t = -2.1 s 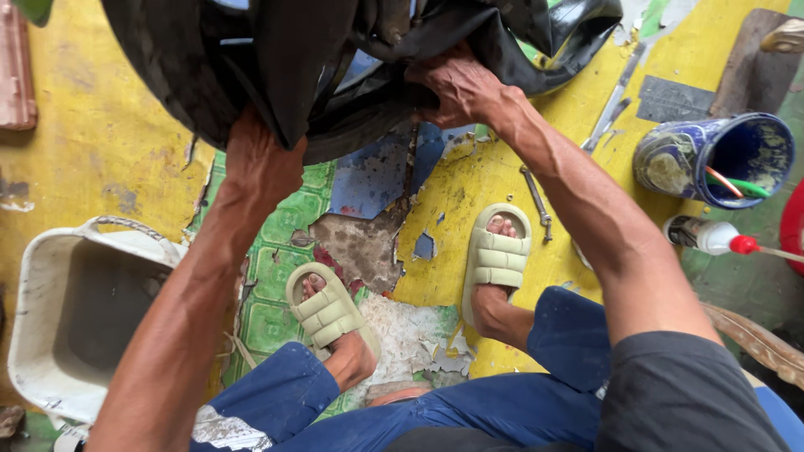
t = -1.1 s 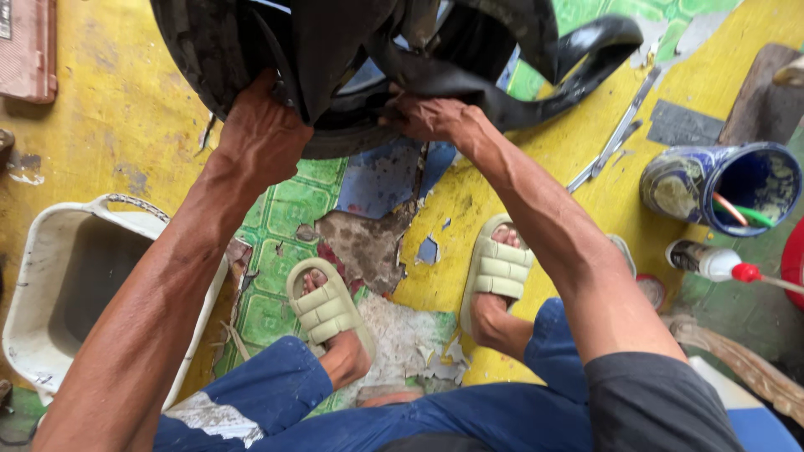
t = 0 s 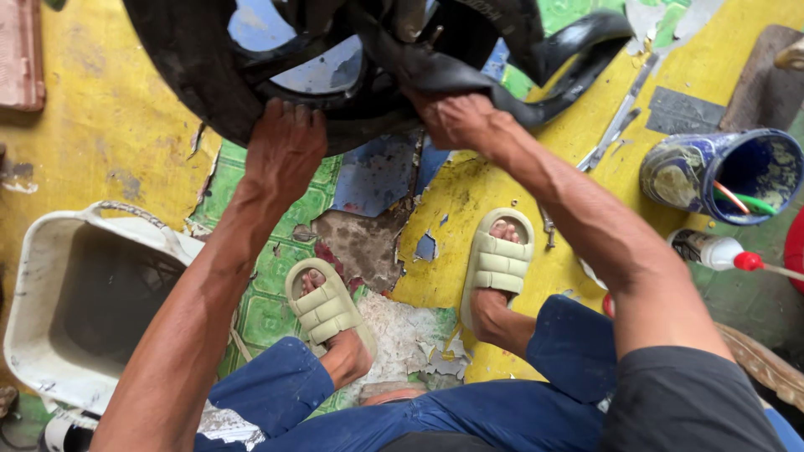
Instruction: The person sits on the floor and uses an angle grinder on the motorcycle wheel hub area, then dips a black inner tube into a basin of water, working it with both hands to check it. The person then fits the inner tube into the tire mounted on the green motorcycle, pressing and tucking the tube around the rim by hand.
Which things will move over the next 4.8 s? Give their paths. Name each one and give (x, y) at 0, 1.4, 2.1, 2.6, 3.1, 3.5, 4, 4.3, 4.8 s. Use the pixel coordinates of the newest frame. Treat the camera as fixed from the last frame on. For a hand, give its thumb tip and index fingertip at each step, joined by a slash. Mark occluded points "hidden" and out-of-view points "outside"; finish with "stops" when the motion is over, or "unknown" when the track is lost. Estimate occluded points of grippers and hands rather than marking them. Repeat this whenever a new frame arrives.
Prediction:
black rubber inner tube: (471, 79) (454, 99) (464, 81) (465, 96) (454, 104) (460, 105) (446, 82) (440, 80) (451, 124)
left hand: (307, 141)/(310, 131) (315, 116)/(294, 97) (312, 124)/(300, 125) (307, 174)/(280, 144) (308, 172)/(279, 143) (317, 168)/(287, 141) (316, 171)/(290, 140) (317, 139)/(296, 116) (304, 156)/(275, 116)
right hand: (432, 113)/(398, 78) (351, 110)/(354, 94) (409, 80)/(395, 55) (399, 114)/(390, 95) (395, 95)/(385, 72) (413, 115)/(391, 89) (374, 106)/(391, 109) (363, 114)/(379, 111) (344, 142)/(343, 119)

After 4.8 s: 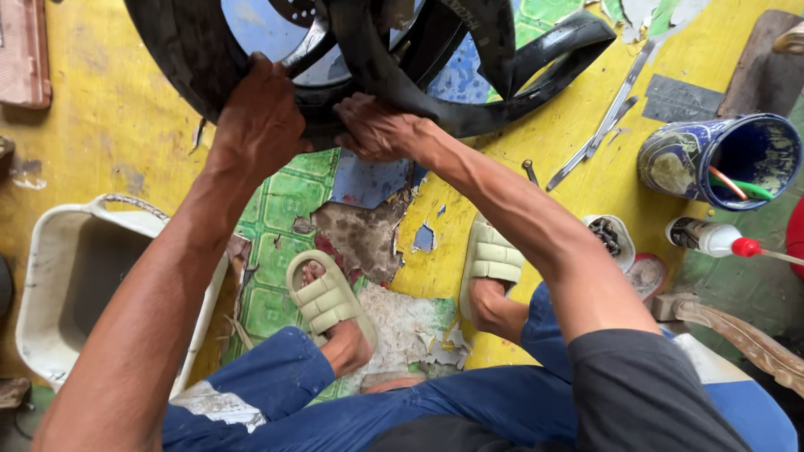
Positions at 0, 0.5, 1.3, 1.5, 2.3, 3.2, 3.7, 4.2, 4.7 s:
black rubber inner tube: (446, 116) (466, 58) (444, 107) (450, 98) (444, 109) (446, 109) (456, 122) (447, 119) (447, 119)
motorcycle wheel with black tire: (317, 23) (312, 19) (313, 17) (316, 4) (322, 23) (316, 27) (308, 12) (305, 3) (312, 8)
left hand: (302, 148)/(273, 110) (298, 106)/(273, 92) (283, 57)/(271, 56) (317, 142)/(312, 118) (319, 147)/(319, 116) (279, 133)/(278, 123) (274, 144)/(262, 109) (281, 108)/(267, 101) (292, 111)/(278, 96)
right hand: (341, 134)/(340, 112) (418, 74)/(402, 53) (368, 116)/(357, 90) (382, 107)/(365, 87) (347, 116)/(345, 108) (368, 103)/(353, 85) (373, 138)/(358, 97) (494, 18)/(504, 6) outside

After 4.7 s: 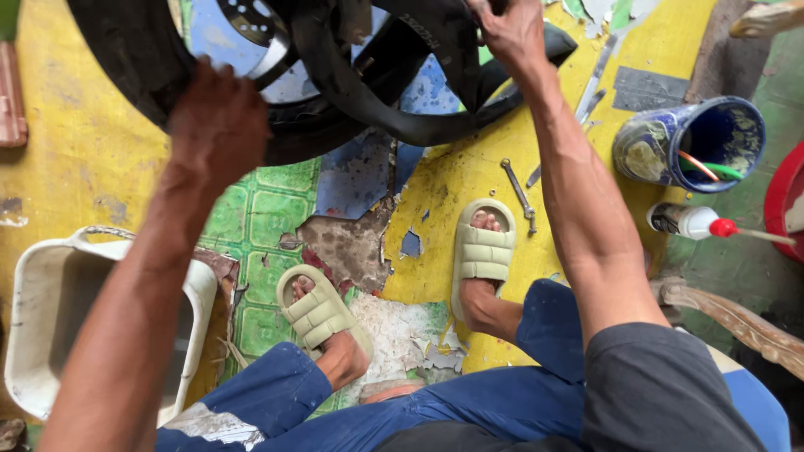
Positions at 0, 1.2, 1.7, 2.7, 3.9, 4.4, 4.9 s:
black rubber inner tube: (421, 128) (432, 101) (416, 139) (422, 126) (418, 137) (405, 137) (407, 144)
motorcycle wheel with black tire: (276, 28) (295, 39) (276, 37) outside outside outside outside
left hand: (266, 129)/(250, 115) (308, 157)/(303, 136) (263, 154)/(258, 132) (304, 142)/(298, 111) (288, 148)/(286, 140) (289, 149)/(286, 140) (298, 157)/(285, 142)
right hand: outside/(490, 3) (370, 110)/(360, 102) (317, 150)/(318, 138) (405, 94)/(384, 76) (386, 103)/(369, 82) (387, 112)/(361, 85) (373, 109)/(353, 95)

